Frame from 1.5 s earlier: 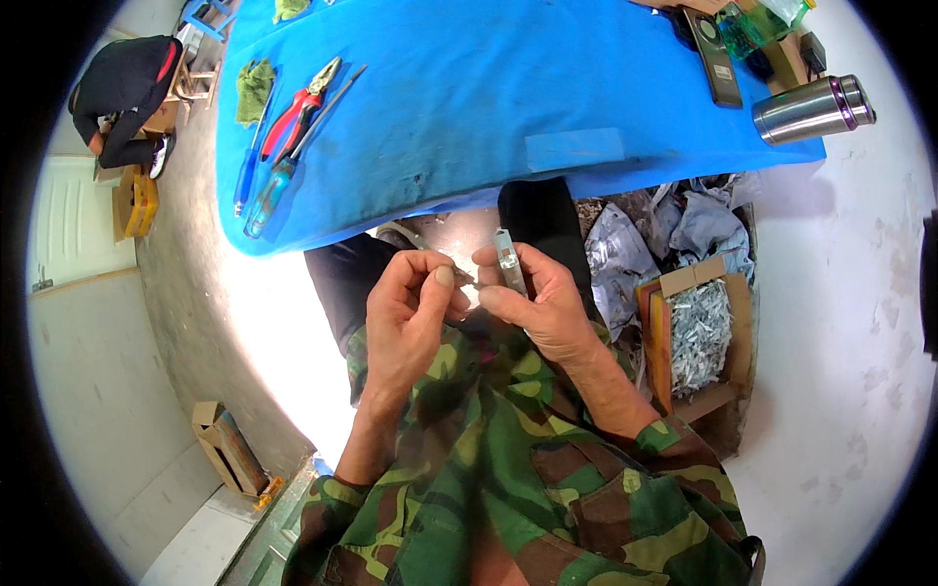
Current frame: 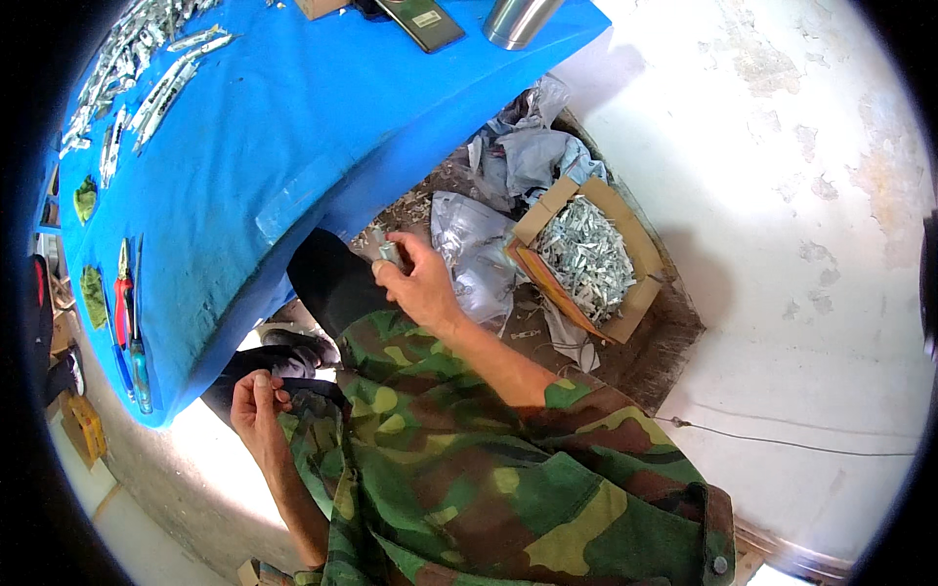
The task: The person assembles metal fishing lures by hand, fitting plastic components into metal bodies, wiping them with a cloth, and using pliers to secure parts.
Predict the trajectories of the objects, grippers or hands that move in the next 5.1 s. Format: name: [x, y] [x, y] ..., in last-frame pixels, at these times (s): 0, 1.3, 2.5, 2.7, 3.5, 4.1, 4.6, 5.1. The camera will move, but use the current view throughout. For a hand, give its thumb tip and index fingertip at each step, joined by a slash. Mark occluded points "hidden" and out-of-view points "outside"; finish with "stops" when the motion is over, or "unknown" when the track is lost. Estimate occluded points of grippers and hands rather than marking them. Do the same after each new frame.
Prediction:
slim silver metal lure body: [391, 255] [233, 219] [206, 224] [199, 231] [180, 304] [186, 309] [193, 348] [206, 380]
left hand: [257, 374]/[266, 374] [247, 442]/[256, 428] [164, 518]/[175, 478] [159, 440]/[177, 427] [162, 315]/[173, 311] [162, 318]/[173, 319] [149, 361]/[170, 345] [154, 387]/[176, 360]
right hand: [380, 262]/[382, 245] [202, 213]/[212, 195] [198, 233]/[204, 222] [192, 245]/[194, 228] [190, 317]/[162, 300] [186, 320]/[168, 302] [208, 340]/[206, 348] [217, 366]/[222, 387]

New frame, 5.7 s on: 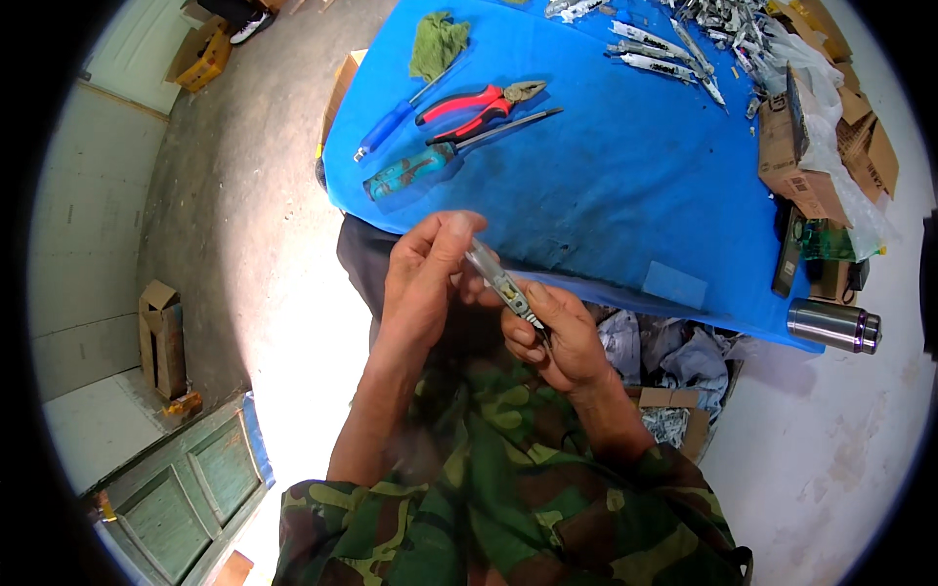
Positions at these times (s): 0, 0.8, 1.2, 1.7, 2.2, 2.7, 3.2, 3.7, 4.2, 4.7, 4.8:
slim silver metal lure body: [504, 286] [526, 253] [590, 214] [577, 213] [586, 209] [597, 219] [578, 204] [589, 212] [596, 221] [574, 199] [602, 226]
larger green wiping cloth: [437, 44] [437, 44] [437, 44] [439, 42] [581, 155] [592, 194] [613, 217] [576, 180] [596, 202] [610, 216] [607, 212]
left hand: [456, 216]/[480, 226] [443, 212]/[463, 217] [397, 141]/[387, 143] [430, 61]/[426, 34] [553, 168]/[561, 136] [581, 209]/[578, 200] [598, 238]/[606, 221] [565, 178]/[568, 169] [580, 201]/[581, 193] [598, 232]/[602, 222] [591, 218]/[594, 206]
right hand: [531, 284]/[483, 296] [547, 268]/[528, 255] [606, 232]/[610, 215] [595, 233]/[604, 215] [606, 226]/[613, 217] [615, 246]/[621, 233] stops

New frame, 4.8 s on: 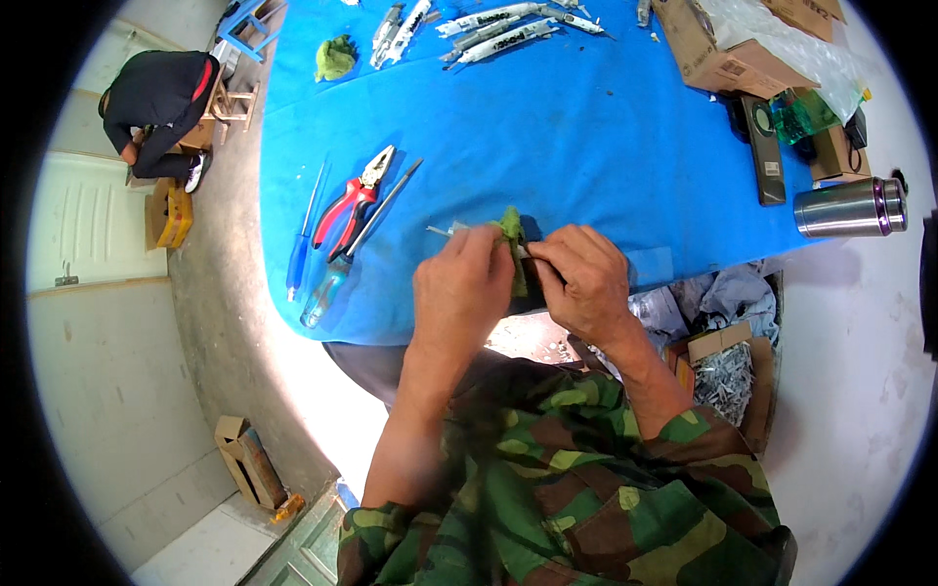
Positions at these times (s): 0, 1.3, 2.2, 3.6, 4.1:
slim silver metal lure body: [516, 249] [507, 246] [505, 249] [505, 256] [476, 248]
larger green wiping cloth: [510, 236] [475, 226] [453, 233] [494, 245] [522, 251]
left hand: [500, 248]/[497, 236] [479, 242]/[472, 229] [458, 238]/[450, 229] [494, 262]/[489, 247] [501, 265]/[497, 250]
right hand: [540, 260]/[538, 250] [539, 259]/[539, 250] [537, 261]/[540, 255] [533, 273]/[536, 264] [532, 278]/[538, 272]

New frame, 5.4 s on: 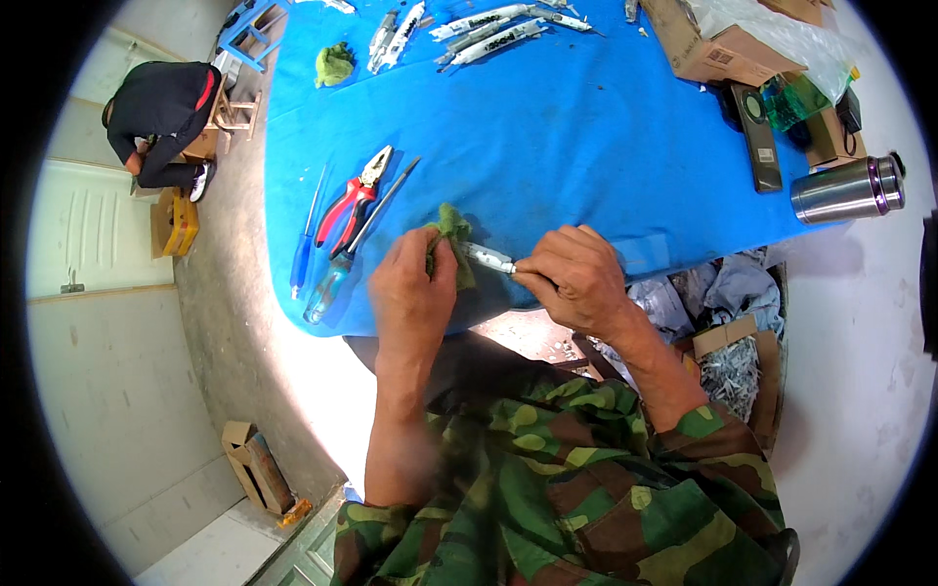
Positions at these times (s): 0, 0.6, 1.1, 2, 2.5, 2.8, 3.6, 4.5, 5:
larger green wiping cloth: [451, 239] [485, 246] [492, 245] [491, 243] [479, 235] [487, 242] [465, 238] [462, 230] [477, 233]
left hand: [447, 241]/[441, 234] [479, 256]/[473, 249] [489, 254]/[482, 251] [481, 252]/[475, 246] [474, 250]/[466, 245] [479, 252]/[471, 245] [462, 246]/[453, 242] [463, 244]/[455, 245] [474, 242]/[464, 246]

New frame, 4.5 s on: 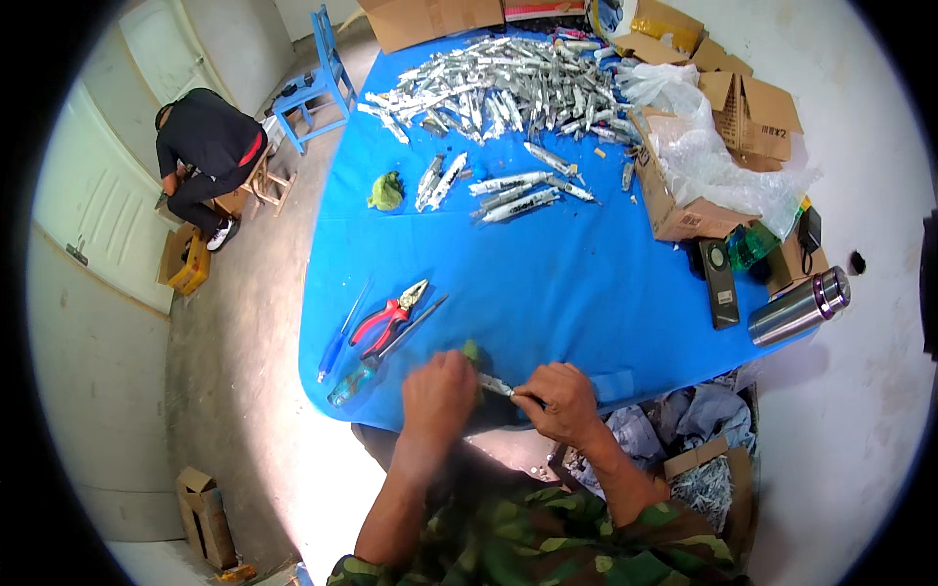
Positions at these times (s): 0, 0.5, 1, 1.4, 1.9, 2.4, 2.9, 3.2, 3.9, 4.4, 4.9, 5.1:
slim silver metal lure body: [492, 384] [501, 387] [479, 371] [491, 377] [497, 383] [507, 388] [496, 388] [494, 390] [493, 392] [498, 393] [512, 397] [494, 393]
larger green wiping cloth: [471, 357] [481, 362] [501, 374] [453, 363] [470, 369] [495, 375] [468, 374] [465, 380] [462, 376] [484, 378] [481, 382] [471, 376]
left hand: [470, 369]/[464, 369] [479, 369]/[470, 370] [502, 383]/[490, 387] [455, 361]/[448, 360] [468, 376]/[463, 371] [488, 386]/[485, 377] [462, 382]/[457, 373] [470, 396]/[466, 388] [459, 383]/[452, 375] [473, 383]/[468, 377] [488, 393]/[483, 384] [464, 382]/[459, 376]

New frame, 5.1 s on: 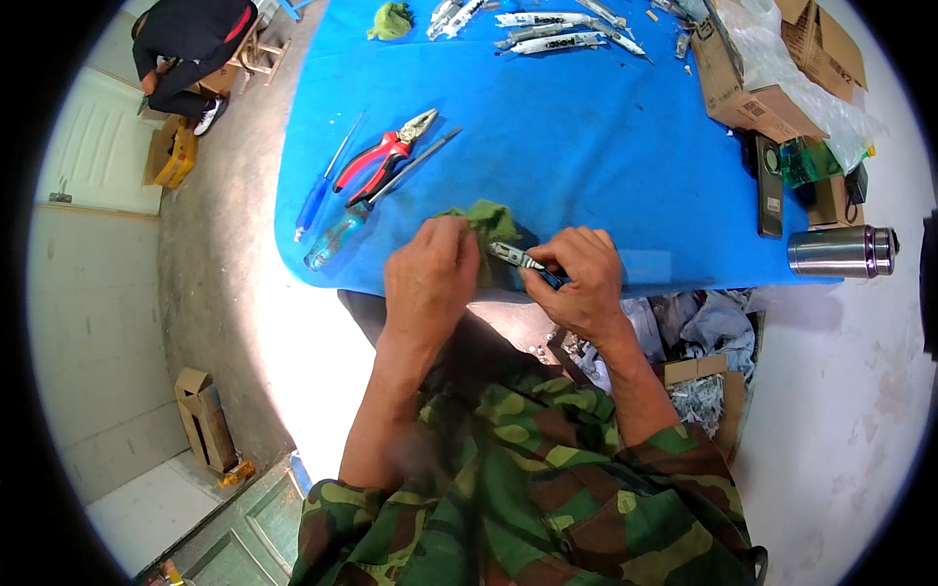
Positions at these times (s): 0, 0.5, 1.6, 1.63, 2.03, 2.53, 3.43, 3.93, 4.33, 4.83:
slim silver metal lure body: [510, 255] [507, 252] [502, 249] [501, 248] [506, 251] [507, 242] [551, 210] [500, 239] [459, 284] [441, 307]
larger green wiping cloth: [487, 227] [468, 226] [439, 219] [438, 218] [465, 215] [344, 196] [328, 145] [323, 152] stops
left hand: [474, 238]/[468, 230] [463, 237]/[455, 224] [439, 226]/[433, 216] [432, 224]/[427, 213] [467, 236]/[463, 222] [326, 194]/[325, 189] [329, 181]/[316, 149] [425, 255]/[401, 208] [416, 301]/[409, 271] [404, 325]/[400, 305]
right hand: [530, 269]/[539, 263] [531, 267]/[538, 259] [530, 271]/[541, 267] [530, 270]/[541, 266] [528, 272]/[541, 267] [531, 260]/[539, 259] [588, 224]/[590, 230] [549, 245]/[528, 258] [505, 283]/[490, 282] [450, 329]/[441, 299]

